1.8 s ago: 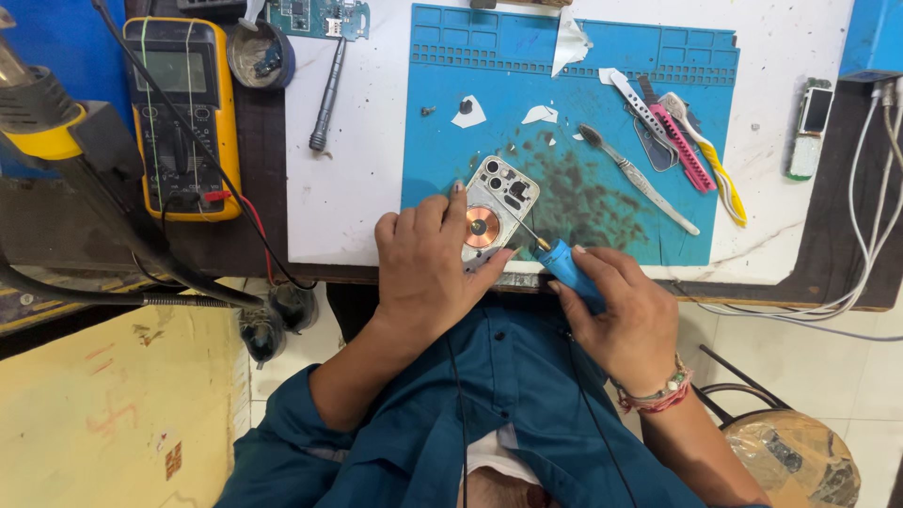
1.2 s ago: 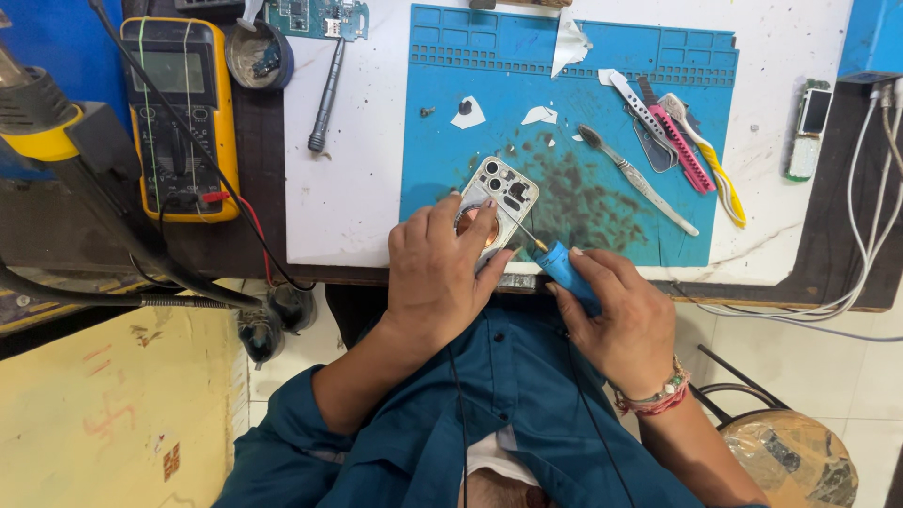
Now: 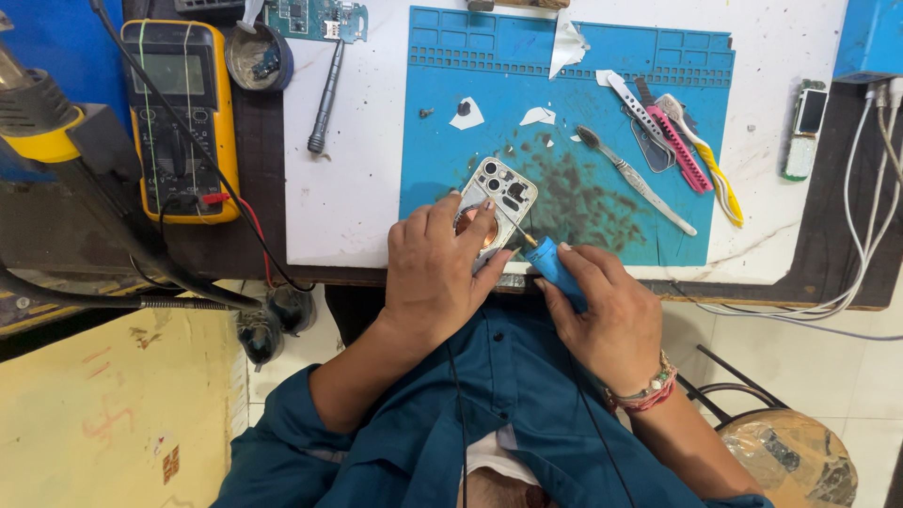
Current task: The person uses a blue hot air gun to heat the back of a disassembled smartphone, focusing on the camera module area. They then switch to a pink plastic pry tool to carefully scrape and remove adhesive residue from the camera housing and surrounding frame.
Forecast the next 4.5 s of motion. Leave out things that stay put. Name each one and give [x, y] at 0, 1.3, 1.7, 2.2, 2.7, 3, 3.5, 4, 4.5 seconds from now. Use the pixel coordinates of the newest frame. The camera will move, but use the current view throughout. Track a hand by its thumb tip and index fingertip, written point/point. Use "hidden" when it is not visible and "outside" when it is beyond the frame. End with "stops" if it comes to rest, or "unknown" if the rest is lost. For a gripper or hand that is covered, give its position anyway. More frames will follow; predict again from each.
blue electric tool with thin metal tip: [555, 270] [545, 275] [540, 285] [538, 290] [535, 292] [535, 292] [536, 294] [543, 297] [546, 298]
left hand: [504, 258]/[487, 206] [506, 261]/[488, 205] [459, 305]/[436, 186] [464, 298]/[437, 180] [466, 301]/[436, 179] [469, 301]/[436, 178] [473, 300]/[435, 178] [506, 292]/[450, 190] [491, 286]/[451, 184]
right hand: [542, 286]/[562, 250] [531, 289]/[553, 251] [530, 300]/[547, 263] [529, 306]/[546, 269] [527, 308]/[542, 273] [524, 308]/[543, 273] [524, 310]/[545, 275] [531, 312]/[550, 277] [534, 313]/[554, 279]

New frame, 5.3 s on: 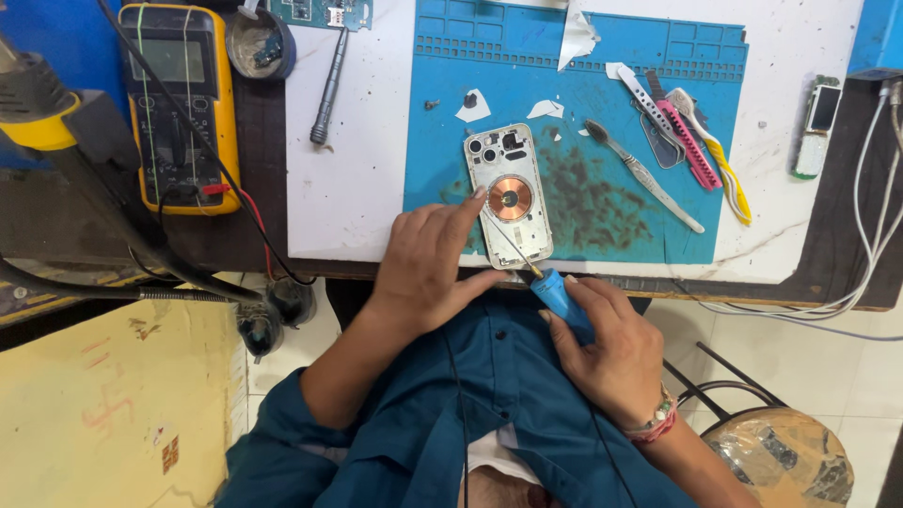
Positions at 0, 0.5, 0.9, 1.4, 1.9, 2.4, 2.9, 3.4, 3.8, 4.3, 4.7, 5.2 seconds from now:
blue electric tool with thin metal tip: [562, 302] [571, 309] [574, 311] [580, 316] [581, 315] [581, 316] [580, 319] [600, 333] [620, 325] [625, 319] [621, 310] [613, 293]
left hand: [500, 283]/[477, 194] [510, 262]/[481, 210] [519, 258]/[485, 213] [516, 258]/[490, 221] [517, 259]/[489, 220] [518, 258]/[493, 218] [519, 258]/[493, 216] [518, 257]/[494, 220] [519, 258]/[498, 225] stops
right hand: [550, 317]/[571, 283] [556, 323]/[578, 288] [559, 324]/[581, 290] [567, 330]/[588, 297] [567, 330]/[591, 297] [567, 331]/[588, 299] [567, 334]/[588, 300] [588, 347]/[606, 316] [606, 334]/[634, 307] [608, 326]/[639, 301] [605, 316]/[635, 290] [596, 300]/[625, 274]

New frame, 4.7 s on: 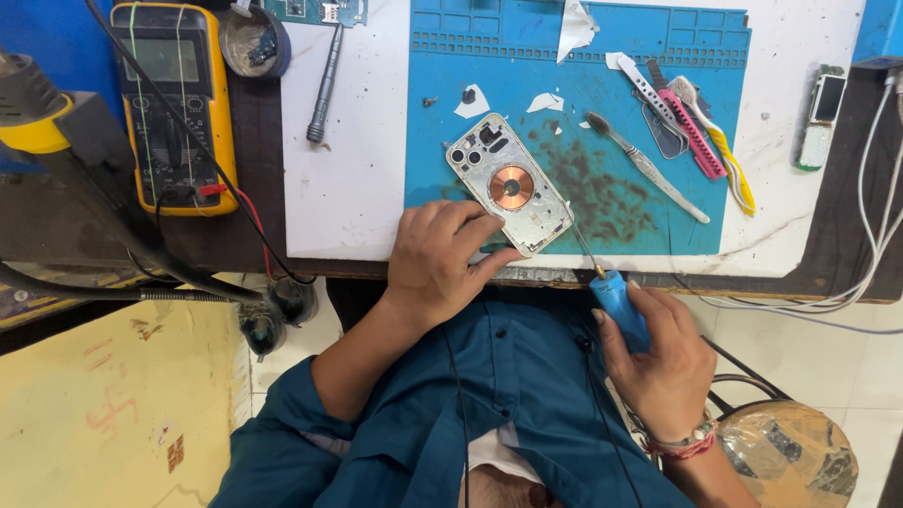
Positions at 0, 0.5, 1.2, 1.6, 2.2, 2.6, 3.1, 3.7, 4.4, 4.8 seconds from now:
blue electric tool with thin metal tip: [619, 308] [611, 291] [594, 260] [584, 245] [571, 228] [569, 226] [568, 225] [565, 225] stops
right hand: [604, 314]/[633, 287] [593, 297]/[623, 271] [577, 271]/[604, 238] [568, 255]/[592, 221] [554, 240]/[580, 203] [552, 242]/[578, 202] [555, 241]/[577, 200] [548, 240]/[571, 199] stops

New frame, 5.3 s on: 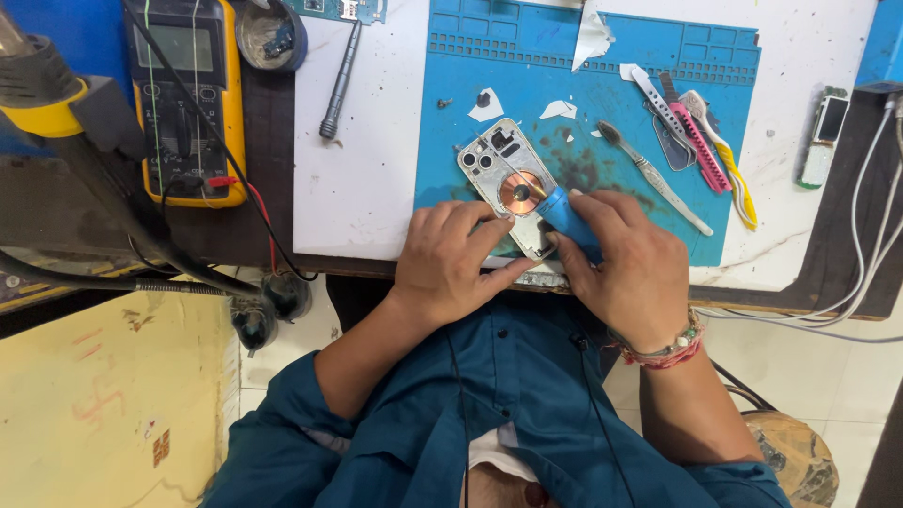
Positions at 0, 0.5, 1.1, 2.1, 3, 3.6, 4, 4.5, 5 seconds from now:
disassembled smartphone with copper coil: [521, 192] [515, 190] [529, 171] stops
blue electric tool with thin metal tip: [569, 222] [598, 248] [589, 279] [575, 273] [569, 266] [567, 264] [562, 262] [613, 235] [654, 217]
left hand: [524, 267]/[507, 221] [488, 237]/[503, 120] [529, 234]/[470, 128] [505, 230]/[472, 169] [504, 231]/[472, 175] [504, 231]/[471, 172] [504, 231]/[470, 169] [505, 230]/[477, 175] [503, 231]/[501, 195]
right hand: [557, 240]/[575, 197] [576, 254]/[612, 223] [567, 287]/[599, 255] [556, 285]/[583, 251] [550, 278]/[575, 242] [548, 278]/[572, 241] [544, 274]/[569, 238] [595, 243]/[633, 217] [631, 216]/[676, 200]

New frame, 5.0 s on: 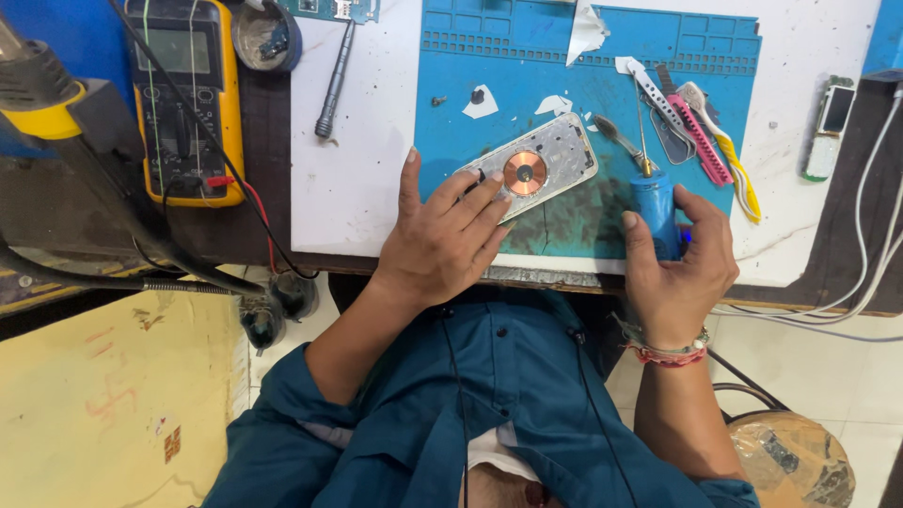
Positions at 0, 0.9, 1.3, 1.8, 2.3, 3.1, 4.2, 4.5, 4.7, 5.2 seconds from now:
blue electric tool with thin metal tip: [655, 216] [590, 287] [575, 296] [570, 298] [572, 308] [571, 315] [563, 315] stops
left hand: [503, 231]/[501, 195] [424, 187]/[418, 169] [487, 234]/[465, 157] [487, 235]/[468, 159] [488, 235]/[468, 162] [473, 240]/[470, 160] stops
right hand: [631, 215]/[677, 198] [573, 296]/[604, 266] [558, 307]/[583, 276] [553, 309]/[580, 277] [556, 319]/[584, 286] [555, 326]/[580, 295] [549, 327]/[570, 293] stops

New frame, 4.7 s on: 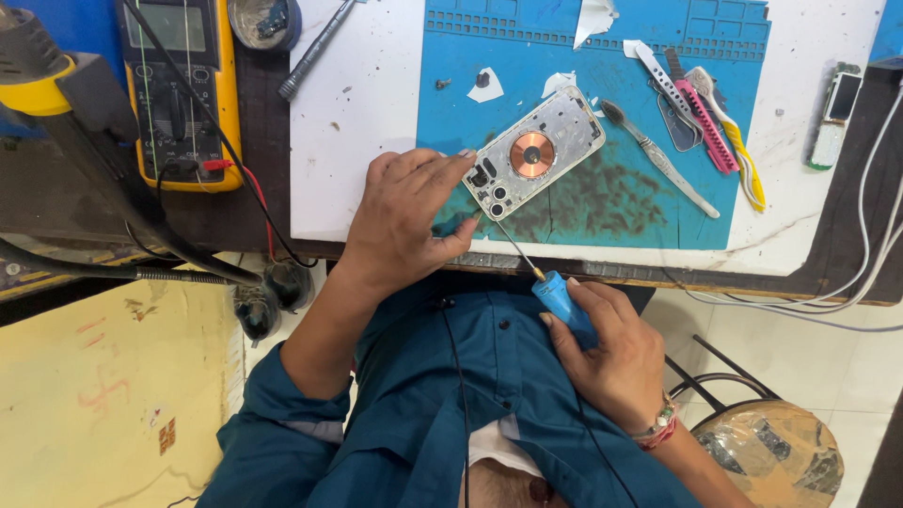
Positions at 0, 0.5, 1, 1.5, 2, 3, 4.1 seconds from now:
disassembled smartphone with copper coil: [533, 152] [533, 153] [534, 153] [533, 154] [532, 153] [549, 174] [544, 175]
blue electric tool with thin metal tip: [564, 308] [563, 307] [564, 305] [563, 303] [560, 302] [805, 133] [805, 133]
white utility knife: [662, 78] [662, 78] [662, 78] [662, 78] [662, 78] [664, 71] [611, 208]
left hand: [471, 225]/[468, 152] [473, 224]/[469, 154] [472, 225]/[468, 152] [472, 225]/[468, 152] [471, 227]/[468, 152] [524, 267]/[522, 213] [549, 244]/[515, 152]
right hand: [549, 320]/[572, 284] [548, 320]/[568, 284] [548, 317]/[569, 281] [546, 315]/[568, 279] [543, 316]/[566, 282] [666, 103]/[677, 94] [588, 220]/[584, 194]

